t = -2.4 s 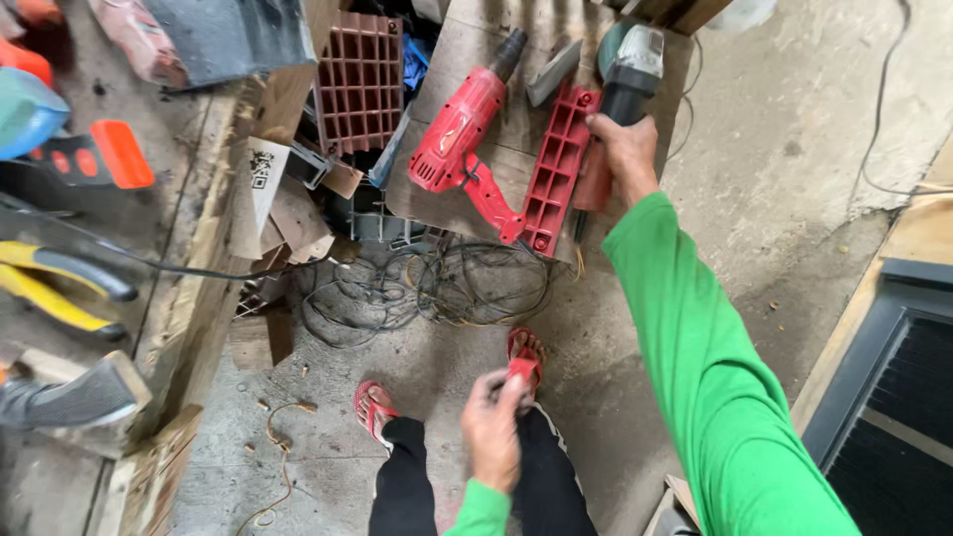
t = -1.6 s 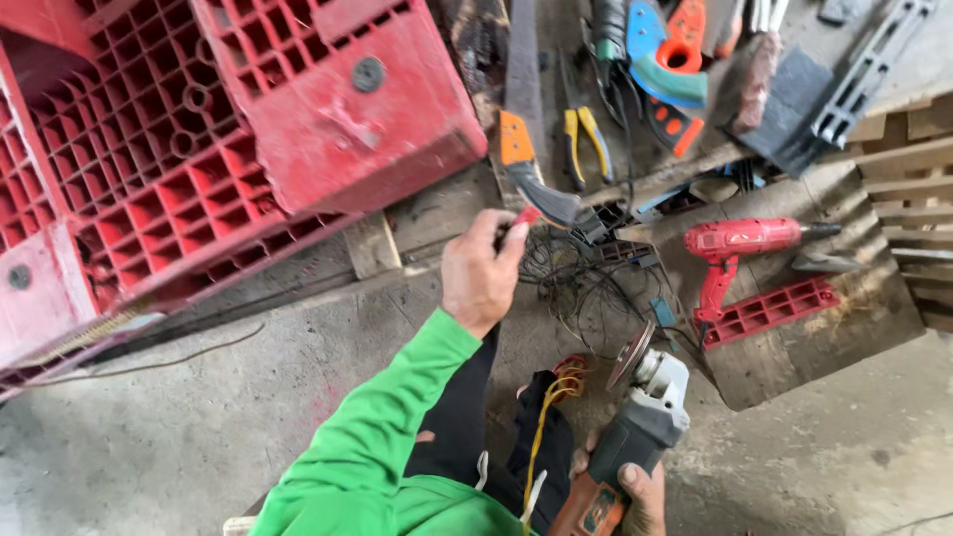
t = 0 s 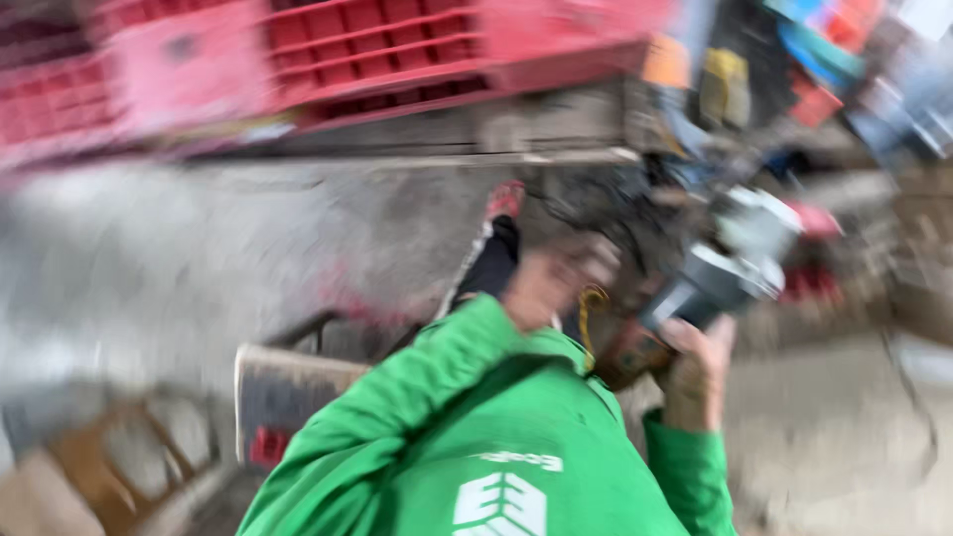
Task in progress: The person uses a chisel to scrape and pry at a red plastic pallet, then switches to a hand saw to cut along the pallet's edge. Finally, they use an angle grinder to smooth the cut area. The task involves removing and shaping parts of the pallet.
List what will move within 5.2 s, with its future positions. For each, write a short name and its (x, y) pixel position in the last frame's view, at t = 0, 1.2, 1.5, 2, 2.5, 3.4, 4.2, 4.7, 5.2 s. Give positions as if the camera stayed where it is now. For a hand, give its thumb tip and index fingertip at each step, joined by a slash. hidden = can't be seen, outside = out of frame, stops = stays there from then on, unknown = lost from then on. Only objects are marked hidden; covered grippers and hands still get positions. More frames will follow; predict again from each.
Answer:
grey and orange angle grinder: (707, 290) (639, 221) (615, 214) (613, 249) (702, 304) (761, 333) (700, 196) (697, 174) (696, 183)
small flat red plastic strip: hidden hidden hidden hidden hidden hidden (516, 129) (495, 125) (486, 135)
left hand: (598, 272)/(609, 253) (622, 358)/(611, 304) (608, 341)/(595, 275) (532, 313)/(539, 281) (505, 136)/(493, 118) unknown
right hand: (656, 310)/(656, 263) (569, 269)/(587, 228) (564, 272)/(583, 208) (572, 283)/(588, 234) (676, 326)/(686, 296) (724, 334)/(725, 307) (662, 227)/(666, 199) (657, 228)/(651, 204) (667, 218)/(661, 195)

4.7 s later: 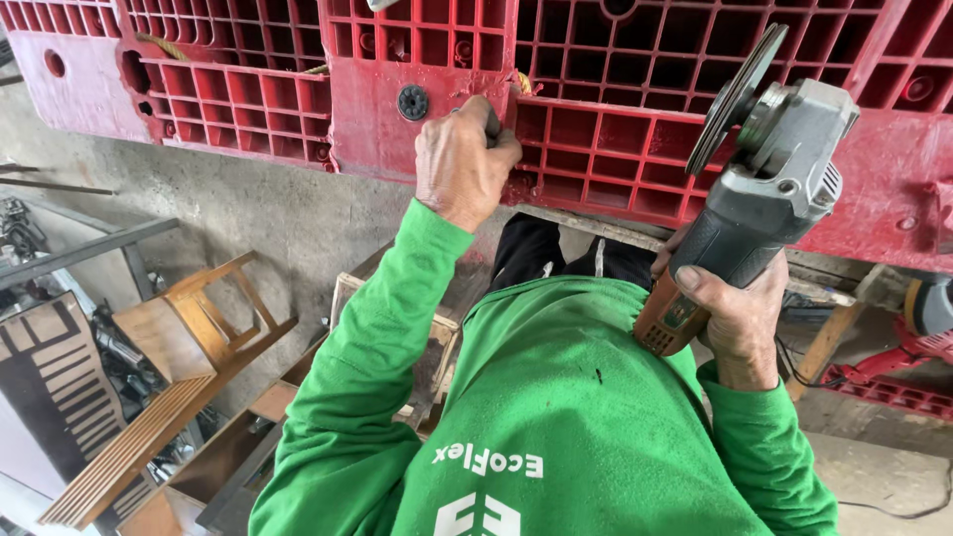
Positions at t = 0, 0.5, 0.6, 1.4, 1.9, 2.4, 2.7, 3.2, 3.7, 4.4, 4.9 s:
grey and orange angle grinder: (744, 223) (739, 237) (743, 241) (747, 236) (736, 243) (770, 314) (877, 324) outside (886, 457) (585, 325) (563, 295)
small flat red plastic strip: (509, 127) (504, 131) (508, 130) (495, 119) (501, 117) (511, 129) (554, 248) (696, 330) (612, 224) (628, 112) (620, 117)
left hand: (507, 133)/(491, 138) (505, 139)/(486, 126) (508, 133)/(490, 121) (501, 128)/(483, 115) (509, 111)/(493, 102) (512, 127)/(496, 114) (582, 277)/(596, 231) (729, 416)/(783, 434) (646, 254)/(654, 242) (633, 85)/(636, 79) (641, 91)/(646, 77)
right hand: (676, 288)/(682, 246) (691, 279)/(696, 238) (686, 282)/(692, 240) (690, 289)/(695, 245) (677, 297)/(681, 257) (713, 338)/(723, 288) (801, 367)/(819, 300) outside (874, 455)/(878, 408) (563, 358)/(561, 331) (537, 315)/(538, 287)

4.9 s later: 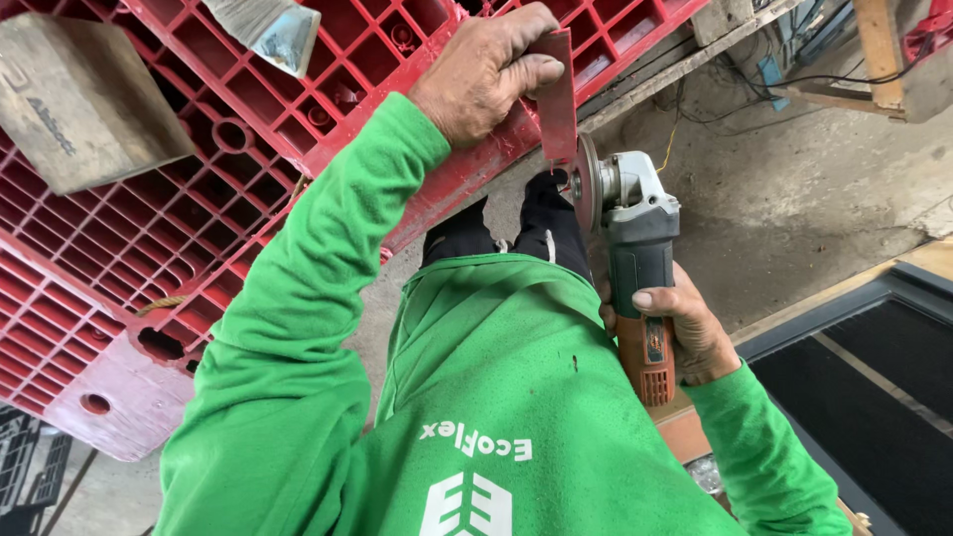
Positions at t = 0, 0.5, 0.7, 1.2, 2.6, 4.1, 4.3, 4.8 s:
grey and orange angle grinder: (640, 261) (634, 250) stops
right hand: (639, 296)/(612, 271) (635, 284)/(611, 266) (630, 280)/(607, 264) (627, 276)/(607, 262) stops

